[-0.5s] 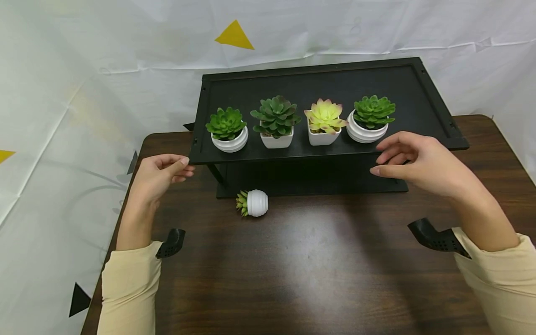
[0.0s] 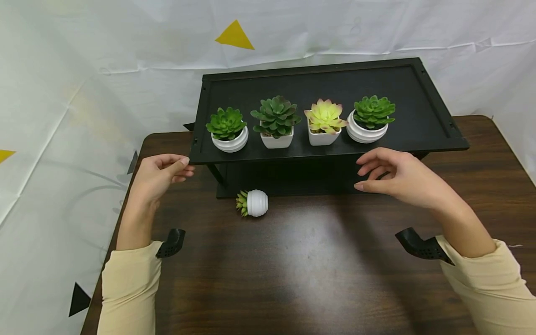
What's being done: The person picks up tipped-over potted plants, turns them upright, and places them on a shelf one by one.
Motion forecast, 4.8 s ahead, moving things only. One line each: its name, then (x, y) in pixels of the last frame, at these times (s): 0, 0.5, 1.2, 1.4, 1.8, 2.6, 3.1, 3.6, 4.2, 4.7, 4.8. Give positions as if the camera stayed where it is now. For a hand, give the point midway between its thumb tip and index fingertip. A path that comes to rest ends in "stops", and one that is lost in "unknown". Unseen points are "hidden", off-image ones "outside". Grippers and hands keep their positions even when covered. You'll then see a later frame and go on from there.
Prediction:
right hand: (356, 175) (325, 192) (301, 204) (295, 207) (281, 209) (268, 208) (262, 203) (255, 202) (255, 202) (259, 204) (260, 204)

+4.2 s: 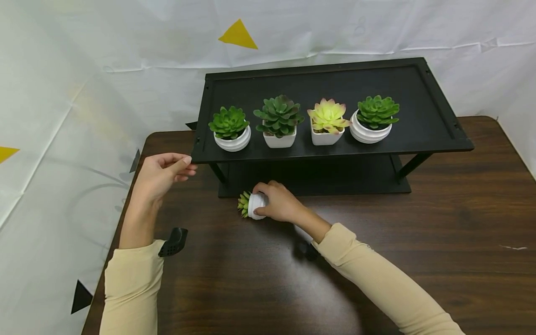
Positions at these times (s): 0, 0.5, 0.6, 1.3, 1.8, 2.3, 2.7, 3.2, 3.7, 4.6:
pink-green succulent in round white pot: (254, 206) (256, 207) (256, 208) (263, 210) (268, 213) (273, 215) (273, 215) (272, 215) (271, 215) (275, 219)
right hand: (257, 201) (261, 204) (262, 204) (270, 209) (275, 212) (280, 213) (279, 213) (278, 214) (276, 215) (280, 217)

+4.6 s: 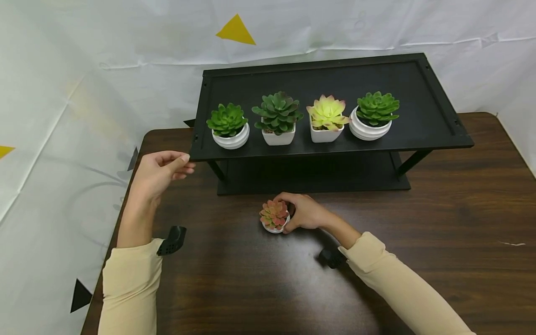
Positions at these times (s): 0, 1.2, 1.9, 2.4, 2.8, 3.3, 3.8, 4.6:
pink-green succulent in round white pot: (275, 217) (313, 218) (347, 209) (370, 199) (389, 188) (419, 167) (438, 140) (436, 117)
right hand: (279, 215) (315, 217) (345, 210) (366, 202) (385, 192) (413, 173) (430, 151) (429, 126)

